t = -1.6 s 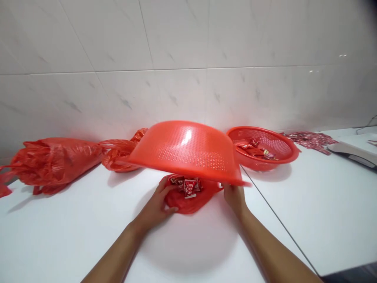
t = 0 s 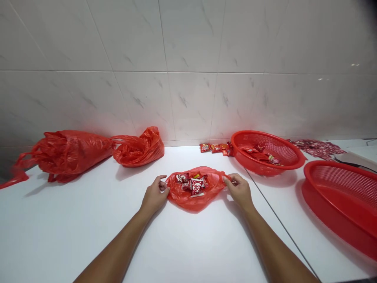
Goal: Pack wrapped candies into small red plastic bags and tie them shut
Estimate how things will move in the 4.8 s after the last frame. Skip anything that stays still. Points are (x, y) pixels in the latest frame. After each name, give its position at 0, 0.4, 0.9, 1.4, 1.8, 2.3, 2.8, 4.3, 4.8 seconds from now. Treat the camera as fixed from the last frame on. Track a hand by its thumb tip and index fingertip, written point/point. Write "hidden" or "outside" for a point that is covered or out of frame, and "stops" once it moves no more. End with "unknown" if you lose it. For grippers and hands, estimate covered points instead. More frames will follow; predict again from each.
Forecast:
small red plastic bag: (196, 190) (195, 190) (192, 167) (207, 173) (210, 179) (208, 190) (212, 188) (194, 175) (212, 193)
left hand: (168, 187)/(167, 177) (161, 180)/(160, 177) (148, 128)/(140, 124) (176, 140)/(163, 120) (200, 158)/(196, 125) (201, 154)/(204, 149) (207, 166)/(205, 150) (173, 161)/(171, 168) (205, 156)/(205, 158)
right hand: (224, 177)/(226, 183) (232, 178)/(226, 178) (237, 132)/(231, 135) (237, 139)/(242, 122) (205, 166)/(203, 143) (200, 153)/(205, 168) (209, 144)/(202, 158) (221, 167)/(228, 178) (200, 169)/(208, 181)

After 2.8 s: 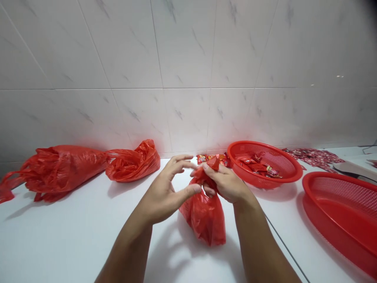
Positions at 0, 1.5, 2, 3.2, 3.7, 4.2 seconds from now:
small red plastic bag: (205, 212) (189, 193) (205, 217) (194, 217) (186, 210) (188, 191)
left hand: (199, 187)/(198, 169) (167, 178)/(166, 185) (199, 174)/(199, 176) (203, 209)/(206, 207) (200, 189)/(194, 198) (195, 166)/(189, 179)
right hand: (202, 163)/(196, 177) (218, 184)/(224, 196) (193, 190)/(202, 202) (205, 164)/(210, 188) (199, 176)/(201, 177) (187, 200)/(188, 165)

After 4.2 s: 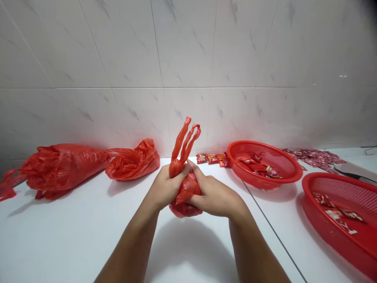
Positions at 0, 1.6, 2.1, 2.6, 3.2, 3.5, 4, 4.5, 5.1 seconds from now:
small red plastic bag: (186, 191) (170, 226) hidden hidden hidden hidden hidden hidden hidden
small red plastic bag: hidden hidden hidden hidden (123, 152) (118, 109) (194, 190) (187, 197) (181, 186)
left hand: (193, 166)/(187, 179) (165, 224)/(169, 220) unknown
right hand: (185, 199)/(186, 165) (191, 188)/(197, 175) (190, 189)/(196, 179) (190, 193)/(195, 181) (192, 202)/(194, 187) (193, 201)/(195, 185) (210, 182)/(209, 178) (202, 192)/(202, 191) (198, 196)/(200, 198)

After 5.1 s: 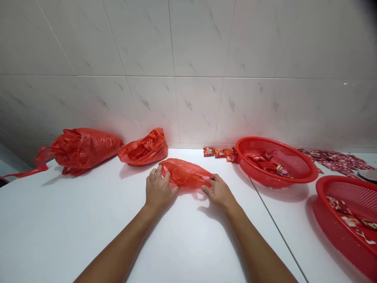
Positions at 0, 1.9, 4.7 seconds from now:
small red plastic bag: (186, 175) (196, 192) (204, 208)
left hand: (176, 184)/(169, 175) (176, 177)/(189, 185) (197, 224)/(199, 190)
right hand: (201, 185)/(204, 188) (201, 198)/(204, 200) unknown

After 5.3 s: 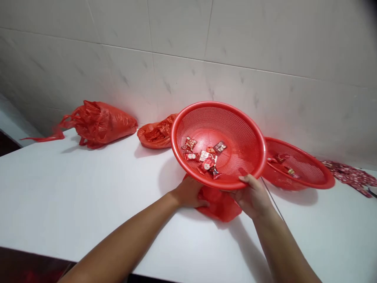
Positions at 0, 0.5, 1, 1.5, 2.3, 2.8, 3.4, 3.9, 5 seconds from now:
large red plastic colander basket: (219, 145) (236, 140) (225, 141) (246, 139) (372, 213) (360, 216) stops
small red plastic bag: (214, 191) (211, 188) (211, 182) (210, 179) (210, 178) (209, 178) (208, 179) (232, 175) (230, 185)
handful of wrapped candies: (204, 156) (223, 152) (218, 161) (209, 173) (209, 173) (209, 173) (205, 172) hidden hidden
right hand: (237, 177)/(230, 175) (237, 176)/(237, 177) (236, 176)/(235, 175) (241, 176)/(243, 169) (345, 199)/(314, 185) (318, 188)/(303, 182) (233, 167)/(238, 171) (265, 132)/(261, 135) (226, 147)/(233, 164)

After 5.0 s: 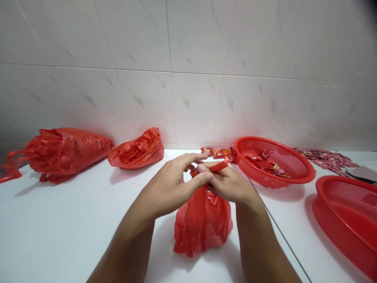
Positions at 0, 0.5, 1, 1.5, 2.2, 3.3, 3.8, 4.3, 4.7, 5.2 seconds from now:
small red plastic bag: (203, 219) (212, 197) (197, 218) (202, 188) (205, 191) hidden hidden hidden hidden hidden
open red bag stuffed with small bags: (137, 151) (137, 151) (137, 151) (137, 151) (137, 151) (137, 151) (137, 151) (136, 157) (135, 162) (143, 133)
left hand: (211, 174)/(214, 161) (213, 190)/(206, 146) (208, 164)/(216, 163) (194, 164)/(190, 180) (203, 158)/(203, 160) unknown
right hand: (195, 170)/(207, 187) (204, 163)/(212, 185) (207, 173)/(203, 176) (205, 164)/(199, 166) (214, 169)/(214, 183) (263, 154)/(252, 152) (210, 163)/(208, 169) (203, 175)/(201, 180) (206, 175)/(203, 178) (207, 173)/(204, 176)

